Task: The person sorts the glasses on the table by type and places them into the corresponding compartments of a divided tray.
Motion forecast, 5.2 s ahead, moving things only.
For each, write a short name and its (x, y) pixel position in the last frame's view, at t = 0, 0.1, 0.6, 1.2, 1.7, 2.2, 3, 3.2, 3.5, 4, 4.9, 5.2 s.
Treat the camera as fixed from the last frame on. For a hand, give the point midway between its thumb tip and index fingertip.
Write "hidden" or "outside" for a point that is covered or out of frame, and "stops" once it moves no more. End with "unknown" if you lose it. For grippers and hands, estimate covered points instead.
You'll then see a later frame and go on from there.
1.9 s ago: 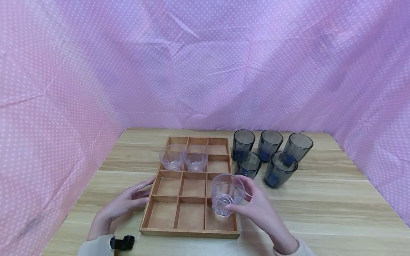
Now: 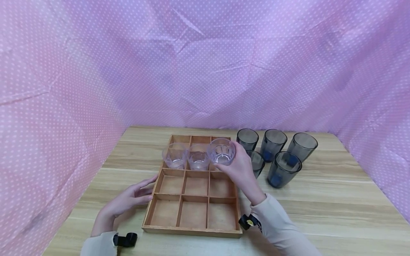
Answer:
right hand: (222, 154) (222, 153) (221, 153) (221, 150) (221, 151) (220, 156) (223, 157) (223, 157) (224, 157) (225, 156) (231, 165) (235, 168)

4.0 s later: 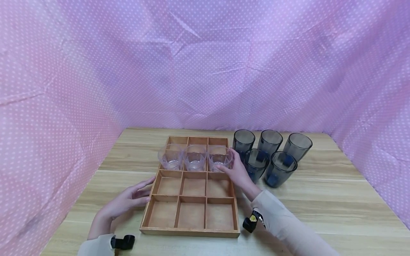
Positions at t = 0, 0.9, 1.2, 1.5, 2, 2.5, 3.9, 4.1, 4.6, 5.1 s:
right hand: (223, 157) (229, 166) (232, 169) (238, 172) (253, 170) (267, 171) (263, 169) (262, 167) (255, 162) (252, 163)

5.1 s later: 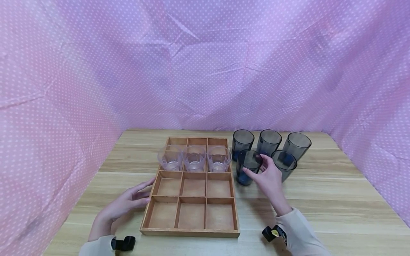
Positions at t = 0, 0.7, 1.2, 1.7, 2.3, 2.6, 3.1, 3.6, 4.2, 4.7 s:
dark smoky glass: (248, 167) (253, 168) (245, 166) (222, 168) (192, 171) (178, 170) (169, 171) (167, 175) stops
right hand: (252, 163) (256, 164) (249, 160) (224, 163) (192, 165) (177, 164) (168, 166) (166, 172) (165, 175) (164, 177)

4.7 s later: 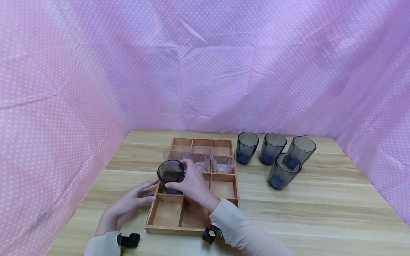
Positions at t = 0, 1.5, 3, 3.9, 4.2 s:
right hand: (170, 175) (196, 165) (251, 165) (285, 161) (291, 161)

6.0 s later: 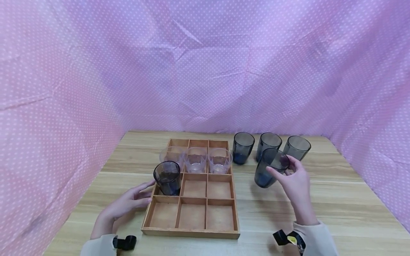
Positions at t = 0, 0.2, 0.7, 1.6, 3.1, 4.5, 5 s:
dark smoky glass: (270, 168) (264, 168) (247, 168) (212, 170) (198, 177) stops
right hand: (277, 161) (269, 161) (251, 161) (213, 164) (199, 173) (197, 175) (205, 171)

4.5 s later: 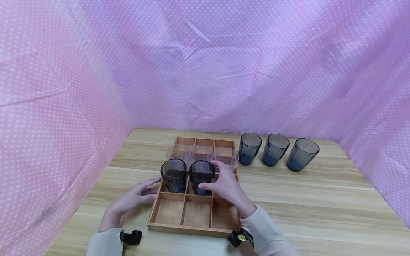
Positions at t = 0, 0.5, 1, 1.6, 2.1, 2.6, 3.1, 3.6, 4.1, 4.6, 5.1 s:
dark smoky glass: (249, 149) (249, 149) (249, 149) (249, 149) (249, 149) (250, 149) (249, 150) (253, 153) (256, 164) (243, 169) (232, 174)
right hand: (203, 174) (212, 171) (227, 166) (248, 157) (253, 147) (252, 144) (251, 145) (255, 148) (260, 158) (247, 164) (234, 169)

